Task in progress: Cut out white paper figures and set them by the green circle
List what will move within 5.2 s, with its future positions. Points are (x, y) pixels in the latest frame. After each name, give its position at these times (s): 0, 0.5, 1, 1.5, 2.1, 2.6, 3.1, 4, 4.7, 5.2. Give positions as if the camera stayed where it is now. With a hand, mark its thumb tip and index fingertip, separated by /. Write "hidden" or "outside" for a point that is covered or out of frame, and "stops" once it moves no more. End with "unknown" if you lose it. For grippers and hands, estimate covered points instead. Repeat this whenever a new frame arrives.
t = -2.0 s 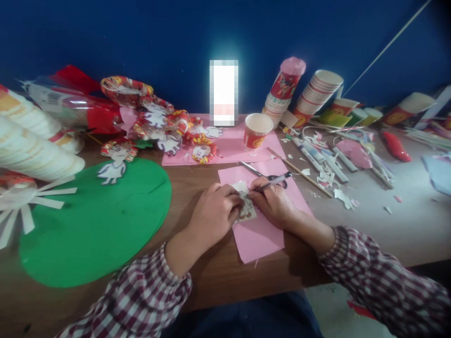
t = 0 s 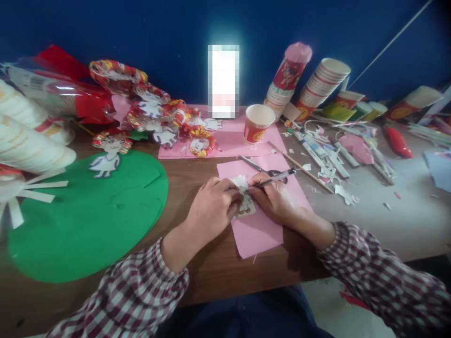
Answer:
pen: (275, 178) (275, 179) (274, 178) (273, 177) (273, 177) (272, 176) (279, 169) (280, 174) stops
white paper figure cutout: (242, 198) (242, 198) (243, 198) (243, 197) (243, 198) (243, 197) (243, 198) (237, 196) (235, 189) (233, 188)
white paper piece with traced outline: (243, 196) (243, 196) (243, 196) (244, 195) (243, 196) (243, 196) (243, 197) (238, 196) (237, 189) (236, 189)
left hand: (238, 201)/(242, 202) (239, 201)/(243, 202) (239, 202)/(243, 202) (238, 201)/(242, 202) (239, 201)/(245, 200) (239, 202)/(245, 200) (236, 200)/(242, 199) (223, 193)/(235, 189) (242, 215)/(247, 212) (258, 226)/(259, 219)
right hand: (250, 187)/(250, 190) (250, 187)/(250, 189) (252, 188)/(252, 190) (251, 187)/(251, 190) (251, 188)/(251, 189) (252, 187)/(252, 192) (262, 175)/(262, 182) (259, 178)/(256, 182) (254, 181)/(252, 183) (253, 179)/(252, 180)

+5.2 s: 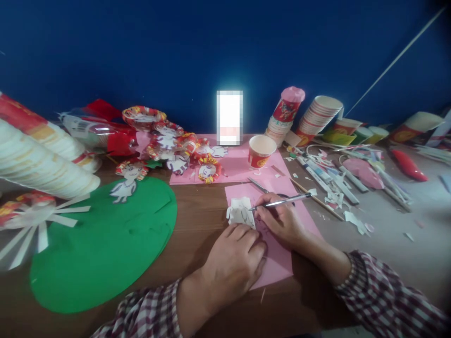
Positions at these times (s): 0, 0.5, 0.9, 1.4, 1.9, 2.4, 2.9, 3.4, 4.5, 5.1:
white paper figure cutout: (239, 214) (238, 219) (239, 218) (227, 207) (220, 203) (213, 200) stops
left hand: (265, 258)/(266, 249) (222, 208)/(226, 202) (228, 213)/(228, 206) (217, 206)/(220, 196) (222, 206)/(226, 200) (249, 234)/(247, 234) stops

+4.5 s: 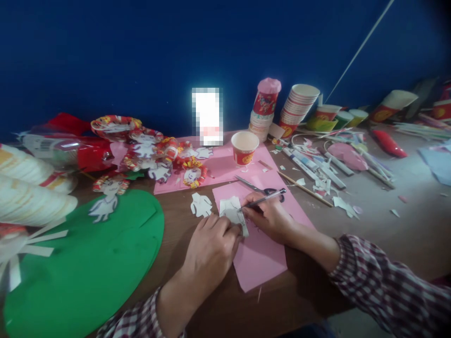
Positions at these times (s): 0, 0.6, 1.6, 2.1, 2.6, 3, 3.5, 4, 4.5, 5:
pen: (264, 199) (266, 197) (264, 199) (265, 198) (266, 196) (271, 197) (280, 197) (277, 196) (274, 194) (276, 191)
white paper figure cutout: (202, 205) (202, 205) (202, 205) (202, 205) (202, 205) (201, 205) (195, 206) (185, 210) (189, 215) (213, 215)
left hand: (238, 235)/(239, 232) (237, 235)/(239, 231) (237, 235)/(239, 231) (238, 235)/(240, 231) (237, 234)/(240, 229) (203, 207)/(195, 201) (193, 209)/(193, 193) (187, 210)/(179, 193) (187, 214)/(183, 212) (213, 209)/(213, 198)
right hand: (244, 209)/(243, 211) (245, 207)/(244, 210) (244, 208)/(244, 211) (245, 209)/(245, 212) (246, 206)/(245, 210) (249, 204)/(248, 207) (254, 205)/(254, 206) (257, 204)/(254, 204) (254, 204)/(253, 204) (255, 201)/(254, 201)

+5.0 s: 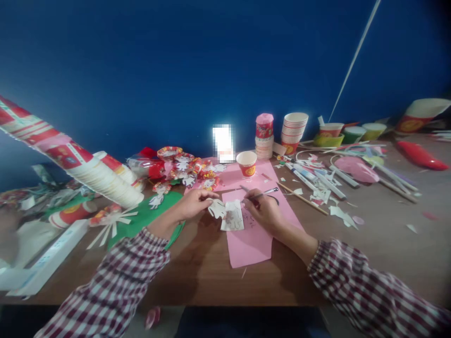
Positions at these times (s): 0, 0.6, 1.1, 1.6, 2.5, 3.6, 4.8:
pen: (263, 193) (263, 192) (262, 192) (259, 215) (265, 212) stops
white paper figure cutout: (216, 208) (231, 215) (232, 215) (232, 209) (235, 204) (228, 204) (232, 214)
left hand: (216, 203)/(219, 198) (233, 205)/(233, 203) (235, 205)/(235, 204) (234, 195)/(234, 194) (240, 208)/(243, 199) (231, 206)/(232, 201) (235, 217)/(232, 205)

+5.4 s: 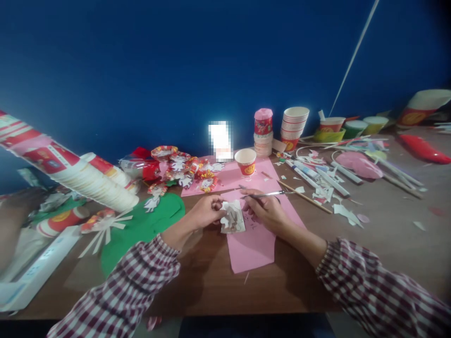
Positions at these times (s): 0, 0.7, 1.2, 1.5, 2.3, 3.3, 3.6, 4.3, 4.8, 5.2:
pen: (264, 195) (261, 195) (275, 198) (288, 191) hidden hidden hidden hidden hidden hidden
white paper figure cutout: (230, 215) (228, 216) (200, 218) stops
left hand: (230, 213)/(230, 205) (225, 214)/(227, 204) (200, 208)/(202, 199) (221, 215)/(221, 210) (216, 212)/(218, 213) (218, 245)/(213, 260) (218, 246)/(213, 259) (214, 241)/(216, 247) (214, 222)/(217, 224) (196, 195)/(198, 196)
right hand: (246, 197)/(241, 195) (244, 203)/(243, 207) (268, 185)/(258, 177) (289, 181)/(276, 173) (271, 185)/(265, 180) (261, 198)/(262, 199) stops

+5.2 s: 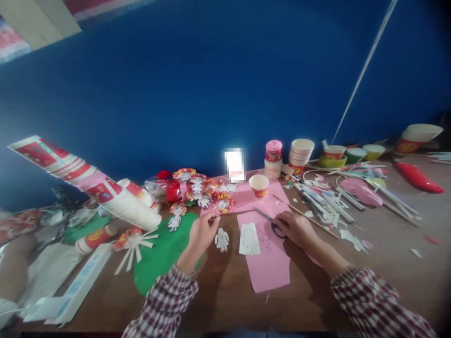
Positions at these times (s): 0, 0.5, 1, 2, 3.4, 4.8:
paper figure with red and yellow headdress: (214, 186) (214, 186) (214, 186) (214, 186) hidden (214, 169)
left hand: (218, 218)/(219, 218) (220, 207)/(218, 204) (223, 199)/(222, 202) (203, 196)/(204, 198) unknown

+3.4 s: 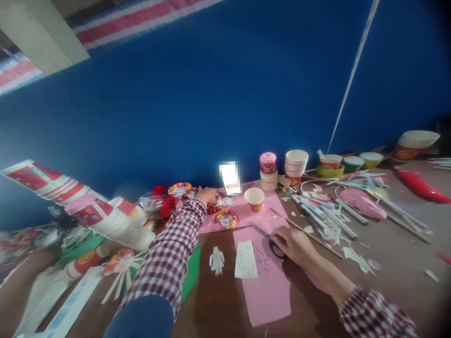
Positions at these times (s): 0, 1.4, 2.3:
paper figure with red and yellow headdress: hidden (208, 184) (193, 199)

